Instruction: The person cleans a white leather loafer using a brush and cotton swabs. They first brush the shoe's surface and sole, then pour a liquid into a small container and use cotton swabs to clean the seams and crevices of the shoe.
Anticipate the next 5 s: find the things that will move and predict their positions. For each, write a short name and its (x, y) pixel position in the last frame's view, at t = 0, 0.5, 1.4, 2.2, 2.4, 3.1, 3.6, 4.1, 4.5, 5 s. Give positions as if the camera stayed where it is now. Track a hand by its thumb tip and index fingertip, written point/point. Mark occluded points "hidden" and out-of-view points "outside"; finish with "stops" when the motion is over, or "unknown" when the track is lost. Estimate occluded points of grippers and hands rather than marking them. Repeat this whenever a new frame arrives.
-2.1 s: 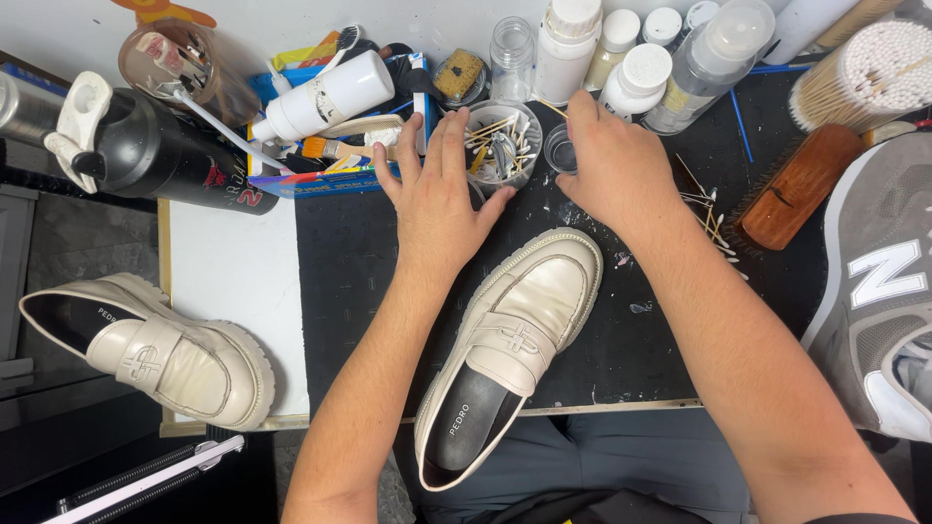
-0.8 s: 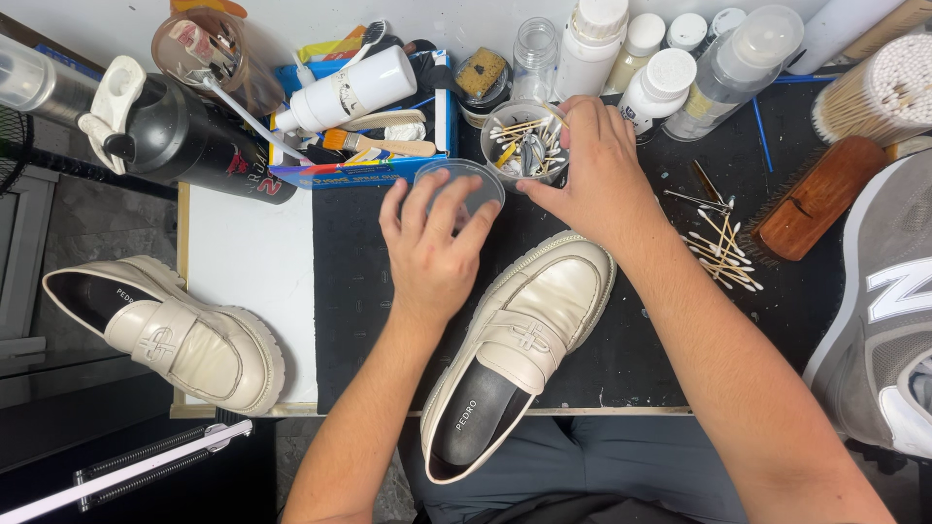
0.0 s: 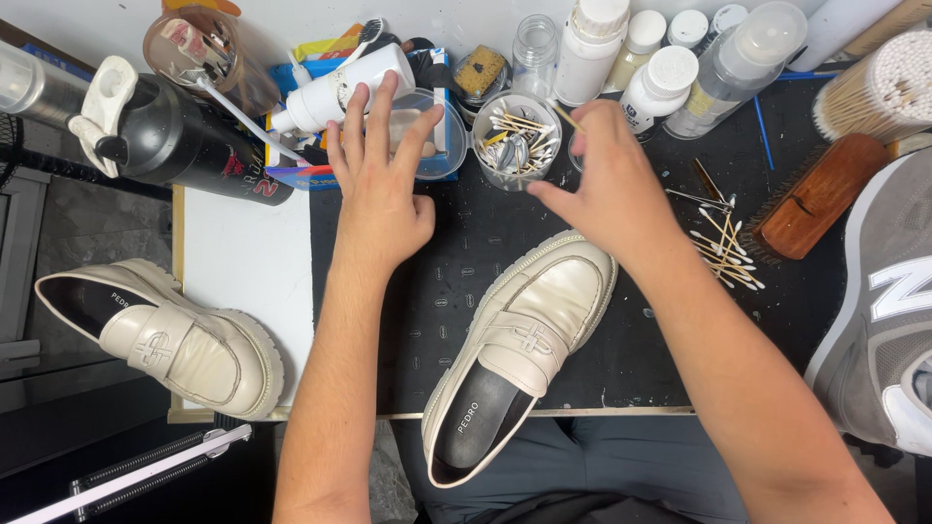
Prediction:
cream leather loafer: (518, 349) (518, 349) (510, 346) (460, 353) (460, 347) (487, 328) stops
clear round plastic lid: (424, 135) (520, 124) stops
wooden cotton swab: (565, 116) (672, 159) (611, 162) (609, 160) (615, 160) (515, 303) (514, 315) (519, 305) (517, 309) (517, 316)
left hand: (405, 198)/(438, 114) (446, 337)/(457, 321) (499, 398)/(507, 352) (460, 392)/(462, 346) (464, 383)/(463, 339) (472, 347)/(490, 314) (481, 348)/(503, 333) stops
right hand: (536, 188)/(576, 123) (638, 193)/(672, 195) (623, 169)/(634, 177) (616, 165)/(627, 168) (622, 175)/(627, 169) (537, 312)/(528, 298) (529, 317)/(522, 306) (534, 308)/(526, 298) stops

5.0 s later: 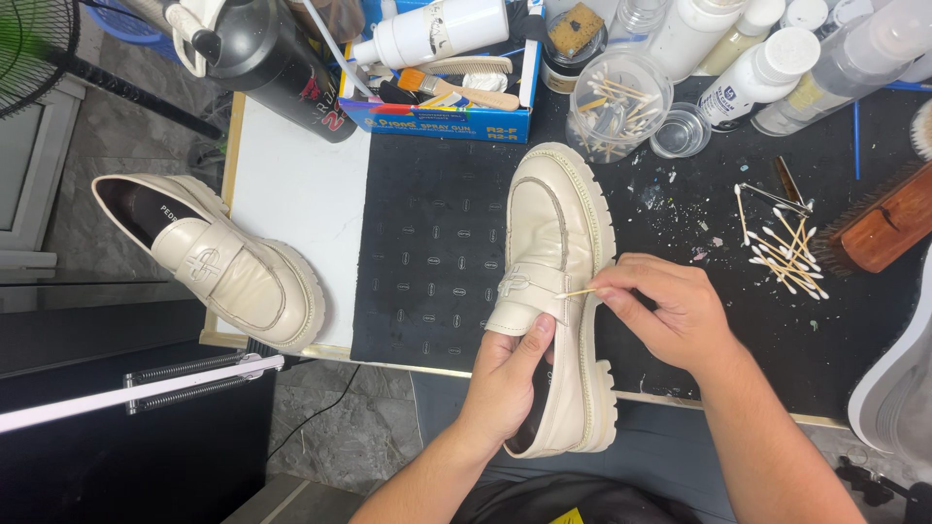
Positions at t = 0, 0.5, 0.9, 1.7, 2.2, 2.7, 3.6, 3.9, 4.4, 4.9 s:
wooden cotton swab: (585, 293) (580, 292) (582, 294) (581, 278) (589, 278) (590, 287) (592, 274) (596, 274) (602, 279) (598, 284)
left hand: (548, 317)/(565, 313) (533, 340)/(503, 334) (535, 304)/(525, 274) (492, 343)/(522, 278) (493, 346)/(536, 280) (493, 342)/(535, 279) (497, 342)/(538, 279) stops

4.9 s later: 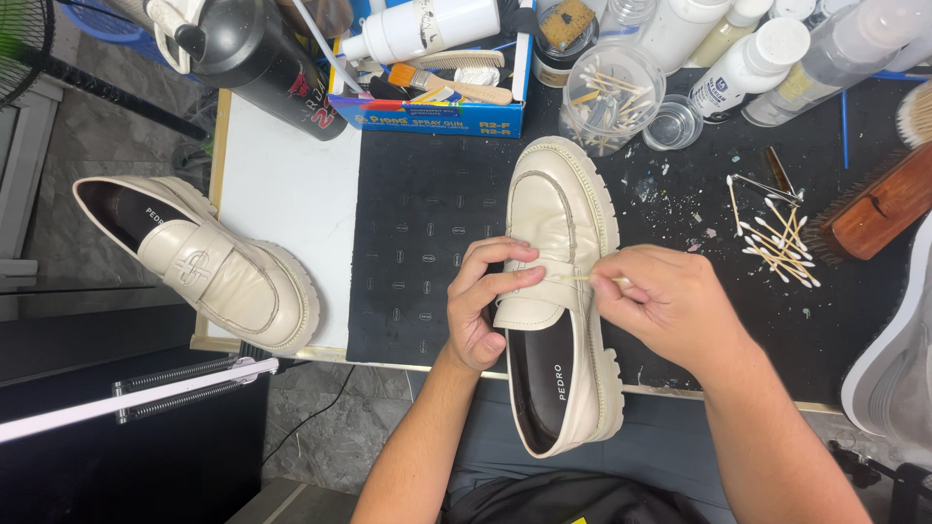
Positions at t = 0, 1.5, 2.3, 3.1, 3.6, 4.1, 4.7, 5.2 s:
cream leather loafer: (561, 297) (479, 308) (487, 313) (631, 291) stops
wooden cotton swab: (594, 278) (704, 119) (714, 133) (707, 383) (700, 388) (707, 386) (721, 373) (722, 372)
left hand: (500, 340)/(538, 274) (425, 347)/(428, 291) (487, 440)/(485, 400) (663, 354)/(636, 366) (655, 349)/(636, 363) (656, 349)/(635, 363) (654, 346)/(634, 364) (652, 342)/(633, 360)
right hand: (597, 283)/(600, 272) (703, 126)/(708, 120) (715, 133)/(715, 130) (718, 386)/(722, 377) (714, 383)/(718, 375) (716, 378)/(721, 374) stops

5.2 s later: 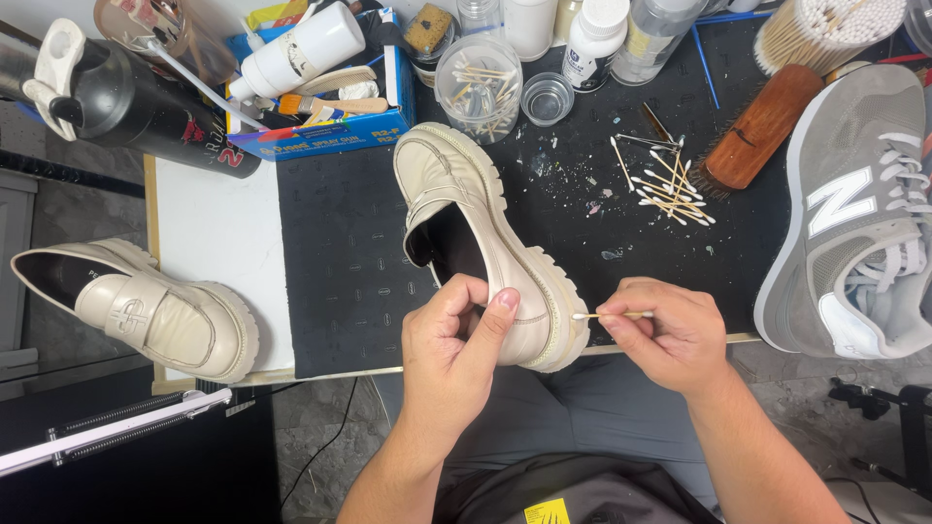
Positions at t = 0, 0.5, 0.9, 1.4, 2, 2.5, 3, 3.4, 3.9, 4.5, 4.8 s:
cream leather loafer: (484, 246) (484, 247) (484, 247) (481, 249) (481, 249) (491, 240) (495, 242) (493, 244) (502, 245) (492, 244) (451, 286)
wooden cotton swab: (609, 314) (607, 320) (593, 336) (592, 320) (593, 316) (594, 345) (590, 355) (594, 346) (625, 305) (611, 265) (589, 220)
left hand: (510, 294)/(504, 314) (508, 295)/(503, 318) (506, 297)/(501, 320) (507, 304)/(502, 326) (508, 304)/(501, 327) (516, 285)/(507, 307) (519, 279)/(513, 303) (518, 281)/(511, 305) (541, 333)/(491, 244) (557, 341)/(526, 304) (544, 320)/(493, 303)
right hand: (606, 319)/(606, 313) (603, 323)/(603, 318) (597, 332)/(597, 324) (591, 321)/(591, 312) (590, 315)/(586, 311) (593, 342)/(604, 336) (590, 353)/(601, 341) (596, 345)/(603, 336) (638, 302)/(633, 294) (624, 270)/(614, 264) (601, 225)/(597, 221)

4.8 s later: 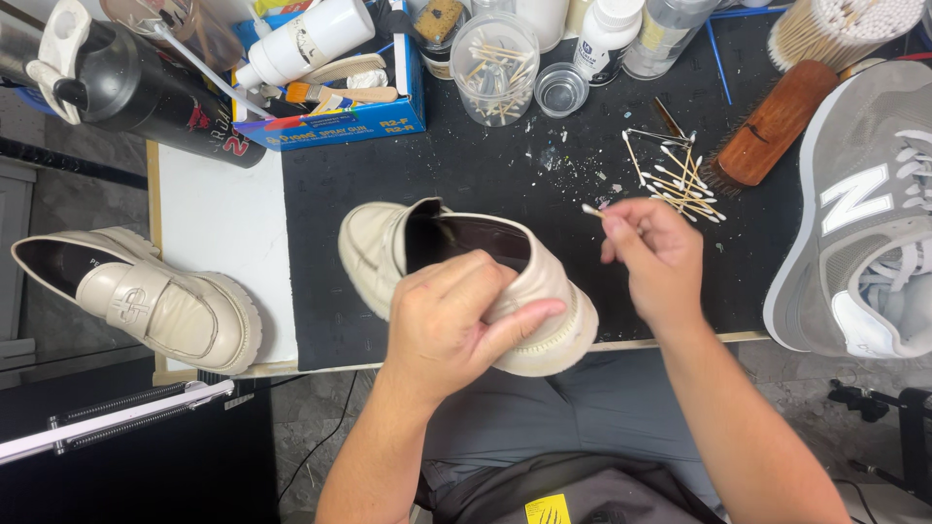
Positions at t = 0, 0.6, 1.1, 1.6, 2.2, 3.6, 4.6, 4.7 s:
cream leather loafer: (463, 279) (427, 245) (424, 240) (427, 221) stops
wooden cotton swab: (600, 214) (573, 92) (581, 117) (585, 235) (567, 236) stops
left hand: (558, 315)/(506, 297) (553, 269)/(508, 266) (565, 254)/(533, 211) (565, 199)/(532, 181) stops
right hand: (612, 219)/(608, 215) (575, 88)/(579, 92) (592, 118)/(590, 111) (597, 240)/(587, 233) (573, 254)/(571, 253) (571, 259)/(564, 251) (570, 248)/(563, 241) (571, 250)/(562, 244)

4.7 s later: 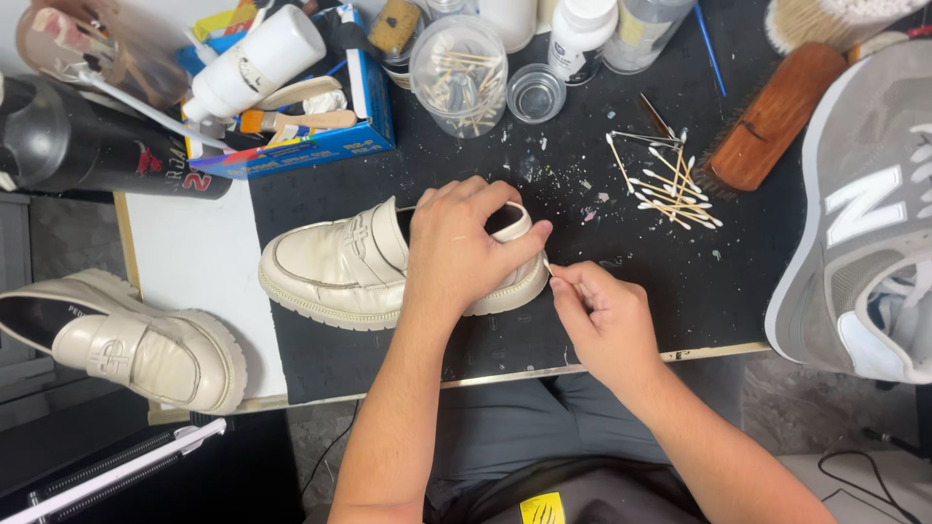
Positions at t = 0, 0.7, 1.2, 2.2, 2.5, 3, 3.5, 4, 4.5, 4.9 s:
cream leather loafer: (402, 263) (402, 262) (402, 265) (401, 266) (407, 275) (403, 293) (406, 308) (413, 309) (423, 284) (419, 280)
wooden cotton swab: (549, 268) (549, 264) (550, 263) (551, 279) (552, 263) (547, 285) (553, 287) (592, 227) (503, 94) (487, 73)
left hand: (545, 229)/(513, 208) (547, 231)/(513, 211) (547, 234)/(513, 213) (546, 233)/(513, 211) (542, 239)/(510, 219) (482, 307)/(446, 274) (507, 339)/(467, 313) (556, 345)/(524, 322) (569, 313)/(536, 282) (563, 302)/(530, 267)
right hand: (557, 279)/(548, 272) (556, 284)/(548, 276) (557, 279)/(548, 272) (555, 284)/(548, 283) (563, 277)/(553, 273) (542, 314)/(531, 285) (538, 297)/(542, 299) (589, 236)/(581, 234) (510, 108)/(514, 95) (493, 73)/(501, 75)

